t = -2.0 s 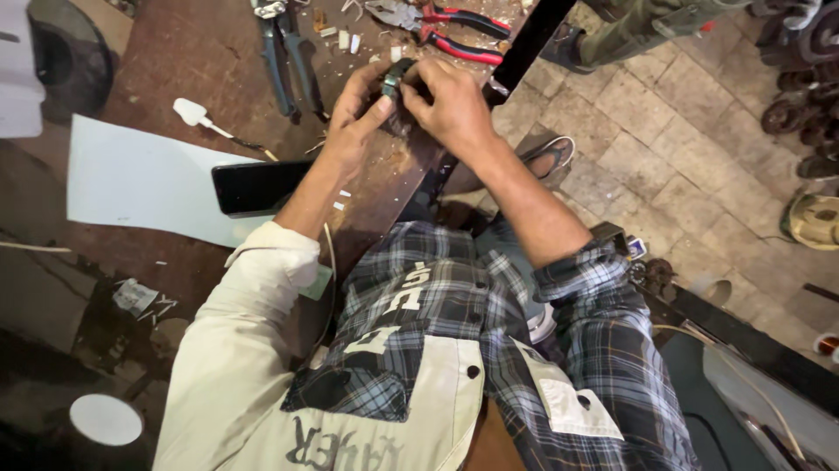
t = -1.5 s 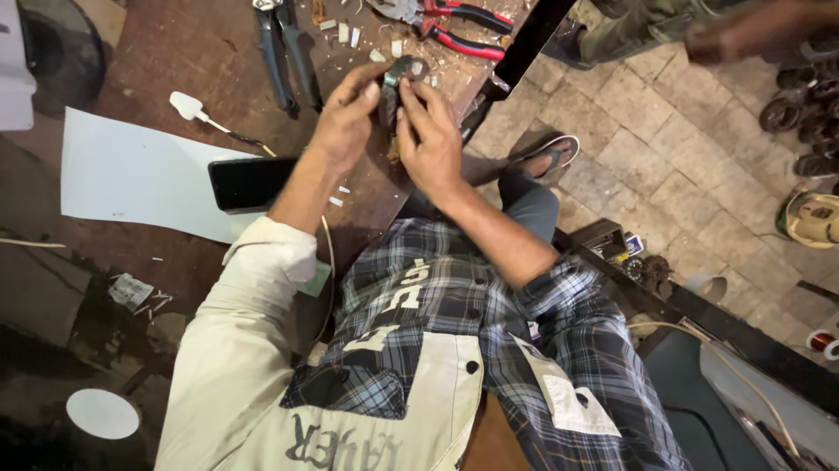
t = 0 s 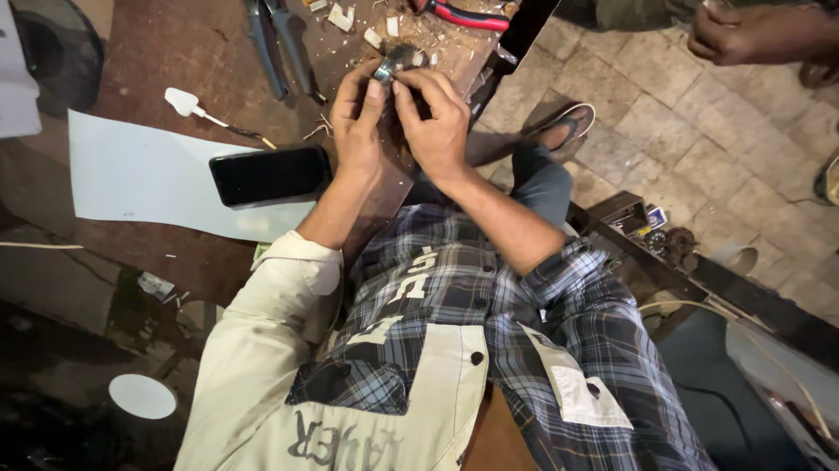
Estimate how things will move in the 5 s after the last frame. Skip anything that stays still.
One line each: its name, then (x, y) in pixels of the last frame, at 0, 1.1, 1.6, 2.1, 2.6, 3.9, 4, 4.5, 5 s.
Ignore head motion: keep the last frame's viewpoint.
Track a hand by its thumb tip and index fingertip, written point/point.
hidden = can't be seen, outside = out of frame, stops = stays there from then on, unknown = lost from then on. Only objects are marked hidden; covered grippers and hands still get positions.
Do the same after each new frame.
round slotted metal motor stator: (392, 73) (383, 73) (382, 86) (375, 92) (372, 84) (372, 74) (371, 84) (379, 71) (387, 73)
left hand: (375, 85)/(376, 61) (362, 51)/(356, 56) (366, 63)/(368, 59) (368, 61)/(371, 63) (361, 52)/(364, 51) (349, 32)/(358, 37) (357, 43)/(361, 40) (365, 57)/(369, 42) (382, 64)/(381, 47)
right hand: (398, 85)/(403, 72) (406, 52)/(426, 46) (390, 68)/(392, 42) (385, 78)/(375, 62) (376, 44)/(380, 34) (392, 77)/(401, 60) (392, 76)/(398, 59) (382, 71)/(387, 61) (389, 82)/(388, 66)

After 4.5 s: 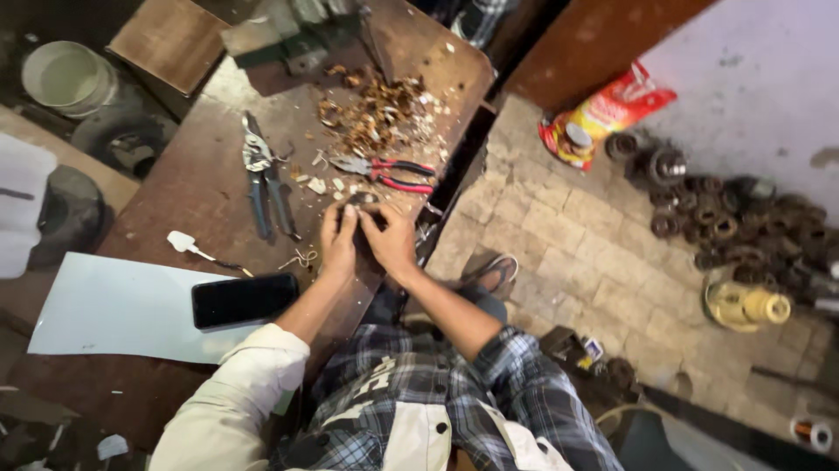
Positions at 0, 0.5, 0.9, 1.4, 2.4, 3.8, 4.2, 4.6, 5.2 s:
left hand: (350, 205)/(352, 197) (362, 208)/(362, 198) (360, 208)/(360, 204) (356, 206)/(356, 195) (361, 206)/(362, 193) stops
right hand: (363, 211)/(366, 206) (369, 216)/(369, 205) (370, 209)/(371, 201) (396, 189)/(400, 169) (374, 205)/(376, 196) (367, 207)/(371, 202) (364, 203)/(370, 198) (359, 202)/(362, 188) (378, 220)/(382, 212)

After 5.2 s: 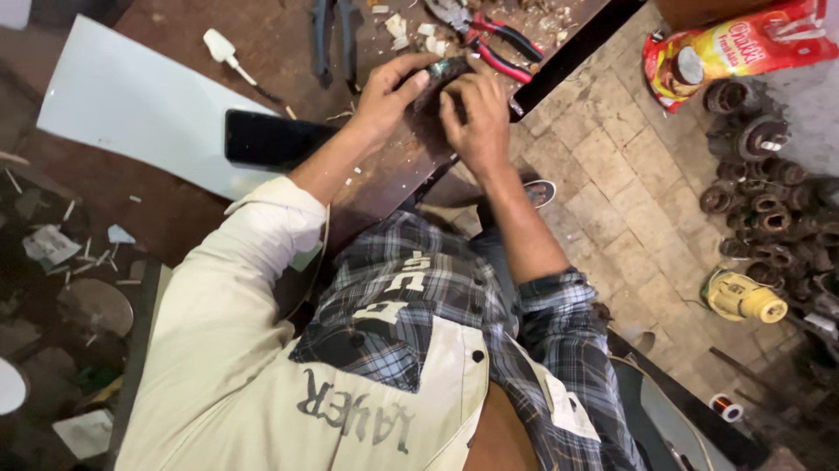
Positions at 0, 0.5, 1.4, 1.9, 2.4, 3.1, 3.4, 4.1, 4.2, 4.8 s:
round slotted metal motor stator: (440, 81) (458, 68) (453, 73) (453, 71) (446, 77) (448, 75) (456, 73) stops
left hand: (426, 80)/(435, 63) (446, 54)/(453, 40) (440, 72)/(448, 52) (437, 71)/(445, 52) (438, 59)/(442, 53) (437, 54)/(445, 48) (446, 51)/(451, 50) (440, 53)/(447, 43) (446, 65)/(451, 53) (447, 68)/(446, 50)
right hand: (445, 100)/(455, 92) (463, 87)/(479, 68) (457, 80)/(465, 74) (459, 70)/(472, 65) (463, 74)/(477, 73) (477, 78)/(484, 68) (479, 78)/(486, 71) (482, 75)/(491, 65) (478, 75)/(482, 67) (469, 74)/(477, 63)

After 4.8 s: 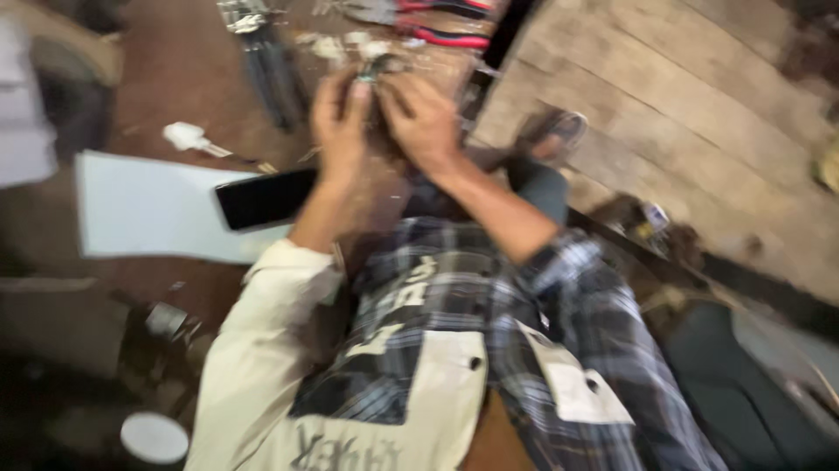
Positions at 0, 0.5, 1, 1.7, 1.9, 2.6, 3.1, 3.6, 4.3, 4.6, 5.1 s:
round slotted metal motor stator: (374, 86) (379, 72) (380, 77) (367, 80) (369, 81) (398, 96) (392, 81) (371, 92) (395, 84) (366, 88) (351, 81)
red and black handled pliers: (413, 17) (413, 17) (413, 17) (413, 17) (413, 17) (413, 17) (413, 17) (403, 5) (420, 23) (449, 67) (418, 142)
left hand: (362, 87)/(355, 69) (352, 59)/(351, 51) (314, 36)/(316, 39) (357, 75)/(355, 63) (357, 72)/(355, 57) (347, 51)/(349, 43) (369, 70)/(376, 64) (356, 82)/(362, 79) (356, 67)/(361, 78) (333, 54)/(336, 65) (366, 77)/(347, 60)
right hand: (379, 87)/(381, 73) (388, 90)/(386, 64) (384, 89)/(390, 67) (374, 77)/(381, 65) (371, 80)/(372, 66) (410, 107)/(411, 75) (403, 85)/(407, 63) (439, 38)/(447, 5) (454, 42)/(438, 14) (470, 145)/(436, 109) (449, 199)/(410, 158)

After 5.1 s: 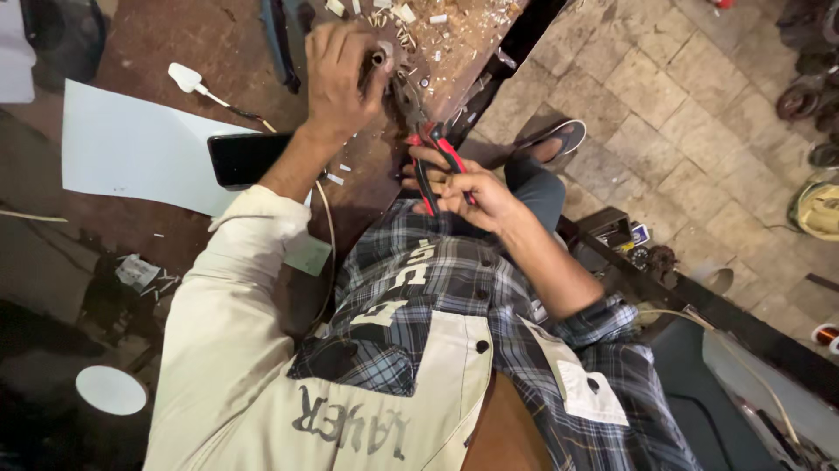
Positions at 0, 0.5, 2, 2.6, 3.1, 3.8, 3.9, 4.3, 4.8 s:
round slotted metal motor stator: (374, 63) (369, 54) (394, 78) (388, 78) (394, 81) (397, 75) (391, 76) (386, 79) (393, 82)
red and black handled pliers: (423, 136) (435, 137) (426, 151) (433, 145) (428, 153) (430, 148) (428, 146) (444, 147) (430, 151)
left hand: (388, 62)/(373, 41) (386, 57)/(385, 39) (392, 83)/(403, 52) (392, 91)/(408, 62) (392, 96)/(406, 65) (396, 84)/(414, 42) (394, 85)/(416, 44) (400, 88)/(411, 41) (391, 96)/(419, 54)
right hand: (449, 193)/(415, 150) (447, 180)/(444, 159) (434, 196)/(430, 184) (454, 193)/(416, 163) (441, 199)/(437, 194) (455, 187)/(417, 168) (457, 186)/(424, 172) (448, 180)/(445, 171) (461, 184)/(426, 173)

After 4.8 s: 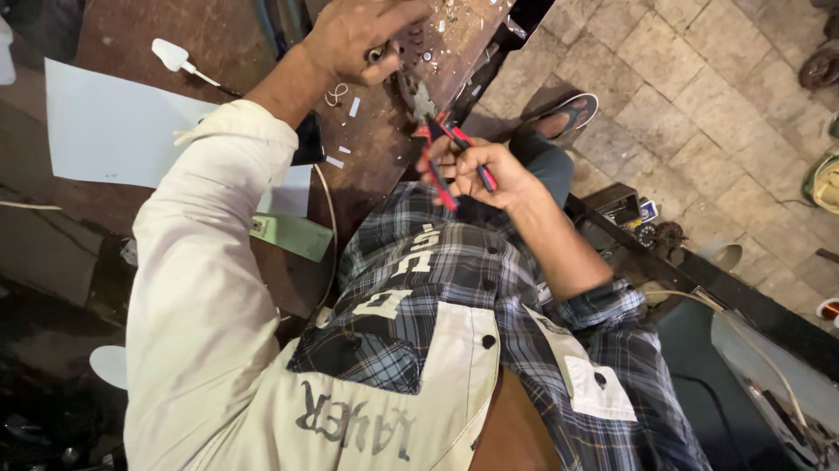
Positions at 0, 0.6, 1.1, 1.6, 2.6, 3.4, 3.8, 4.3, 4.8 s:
round slotted metal motor stator: (391, 44) (392, 42) (390, 41) (392, 28) (365, 10) (386, 76) (391, 77) (399, 73) (393, 64)
red and black handled pliers: (433, 126) (470, 84) (432, 121) (469, 82) (445, 88) hidden hidden (448, 29) (448, 29)
left hand: (390, 61)/(420, 11) (393, 55)/(416, 3) (389, 56)/(420, 8) (393, 47)/outside outside (378, 14)/(404, 24) (379, 23)/(409, 25) (383, 29)/(412, 39) (373, 27)/(404, 29)
right hand: (466, 161)/(427, 149) (465, 142)/(459, 124) (468, 153)/(432, 145) (466, 141)/(467, 122) (465, 147)/(435, 100) (411, 46)/(410, 28) (434, 21)/outside outside (409, 66)/(419, 55)

